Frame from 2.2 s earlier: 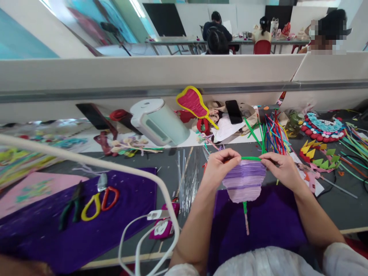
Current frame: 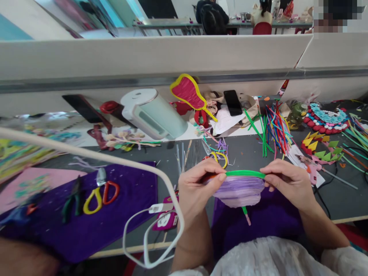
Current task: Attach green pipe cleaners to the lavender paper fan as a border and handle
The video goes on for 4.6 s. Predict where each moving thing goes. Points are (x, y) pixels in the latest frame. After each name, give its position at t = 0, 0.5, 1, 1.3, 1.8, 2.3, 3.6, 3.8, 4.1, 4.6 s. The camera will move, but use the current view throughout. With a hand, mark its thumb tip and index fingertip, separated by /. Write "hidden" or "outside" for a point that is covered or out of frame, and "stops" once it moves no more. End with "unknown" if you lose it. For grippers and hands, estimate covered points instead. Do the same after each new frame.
lavender striped fan: (239, 189) (238, 189) (238, 189) (236, 187) (235, 180) (230, 177) (254, 178) (257, 186) (258, 191) (257, 195)
green pipe cleaner bunch: (250, 173) (250, 171) (249, 171) (247, 167) (247, 159) (237, 157) (263, 158) (265, 166) (265, 170) (262, 172)
left hand: (226, 174)/(224, 176) (225, 172)/(222, 175) (224, 173)/(222, 176) (222, 170)/(220, 173) (224, 161)/(222, 161) (215, 155)/(213, 156) (249, 156)/(247, 155) (251, 165)/(250, 164) (248, 171)/(249, 170) (245, 172)/(247, 175)
right hand: (267, 178)/(261, 174) (263, 181)/(263, 180) (261, 177)/(260, 180) (260, 177)/(257, 175) (257, 170)/(255, 168) (250, 179)/(247, 176) (270, 167)/(269, 165) (270, 175)/(270, 174) (271, 179)/(271, 179) (271, 180)/(267, 179)

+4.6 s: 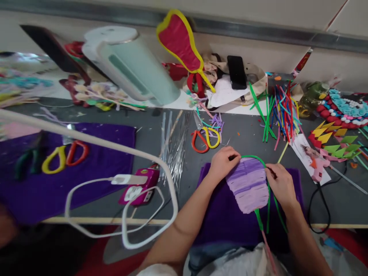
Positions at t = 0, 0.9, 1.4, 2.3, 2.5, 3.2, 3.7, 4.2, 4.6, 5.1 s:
lavender striped fan: (249, 184) (244, 178) (246, 186) (244, 185) (243, 187) (241, 188) stops
green pipe cleaner bunch: (259, 159) (251, 152) (256, 156) (252, 156) (251, 157) (248, 159) (248, 158) (247, 158) (242, 157) (243, 156)
left hand: (239, 157)/(241, 160) (239, 155)/(235, 152) (240, 163)/(241, 153) (241, 160)/(240, 155) (240, 161)/(241, 156) (236, 157)/(241, 157) (239, 160)/(241, 157) (238, 159)/(240, 158) stops
right hand: (268, 170)/(263, 168) (260, 154)/(257, 153) (271, 158)/(264, 156) (266, 158)/(257, 153) (265, 159)/(255, 154) (261, 161)/(253, 158) (260, 160)/(252, 157) (260, 160)/(249, 156) (256, 158)/(245, 155) (254, 158)/(245, 155)

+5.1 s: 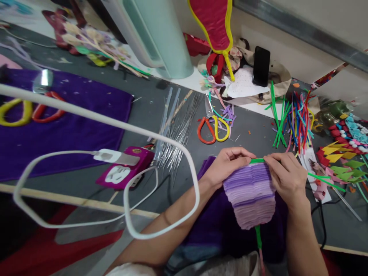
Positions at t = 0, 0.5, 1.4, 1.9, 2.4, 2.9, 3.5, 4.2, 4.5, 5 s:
lavender striped fan: (251, 194) (251, 195) (255, 184) (256, 184) (258, 188) (257, 185) (256, 182) stops
green pipe cleaner bunch: (260, 160) (266, 161) (259, 149) (268, 150) (272, 153) (270, 151) stops
left hand: (254, 160)/(255, 159) (251, 165)/(251, 160) (243, 157)/(245, 148) (242, 158)/(247, 151) (243, 161)/(248, 155) (242, 159)/(246, 152) (242, 156)/(245, 149) (246, 155)/(247, 147) stops
right hand: (271, 165)/(263, 159) (276, 165)/(272, 162) (271, 147)/(268, 152) (278, 153)/(274, 148) (284, 160)/(276, 160) (283, 163)/(273, 156) (279, 163)/(278, 155) (277, 165)/(276, 157) (276, 166)/(276, 158) (276, 164)/(273, 153)

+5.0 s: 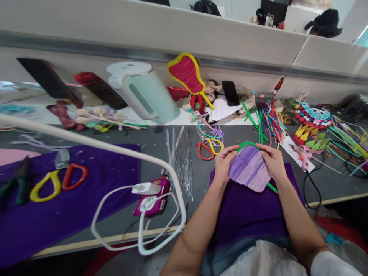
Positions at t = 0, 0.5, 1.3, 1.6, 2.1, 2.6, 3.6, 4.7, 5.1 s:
green pipe cleaner bunch: (251, 143) (252, 143) (250, 144) (249, 146) (247, 150) stops
right hand: (261, 152)/(256, 145) (260, 151)/(258, 147) (256, 145)/(254, 145) (256, 145)/(252, 143) (255, 146)/(248, 147) (256, 144)/(249, 146) (256, 145)/(248, 146) stops

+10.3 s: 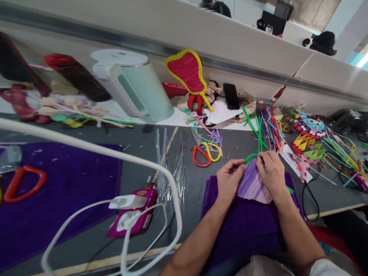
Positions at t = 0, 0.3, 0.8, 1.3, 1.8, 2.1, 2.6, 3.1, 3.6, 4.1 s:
lavender striped fan: (254, 182) (255, 181) (255, 182) (258, 183) (259, 182) (260, 182) (265, 187) (267, 189) (265, 190) (261, 184)
green pipe cleaner bunch: (253, 156) (254, 155) (255, 155) (256, 156) (257, 156) (257, 156) (264, 164) (266, 168) (263, 167) (265, 161)
left hand: (245, 166)/(245, 162) (244, 165)/(244, 162) (244, 166)/(245, 163) (248, 168)/(248, 165) (247, 167)/(248, 161) (246, 166)/(250, 159) (249, 173)/(255, 166) (250, 178)/(256, 171) (251, 177)/(258, 171) (248, 169)/(254, 163)
right hand: (260, 158)/(256, 156) (260, 157)/(257, 156) (262, 157)/(259, 159) (263, 159)/(258, 161) (264, 158)/(261, 160) (263, 159)/(262, 159) (272, 169)/(269, 164) (272, 171)/(272, 170) (274, 172)/(265, 170) (270, 169)/(268, 163)

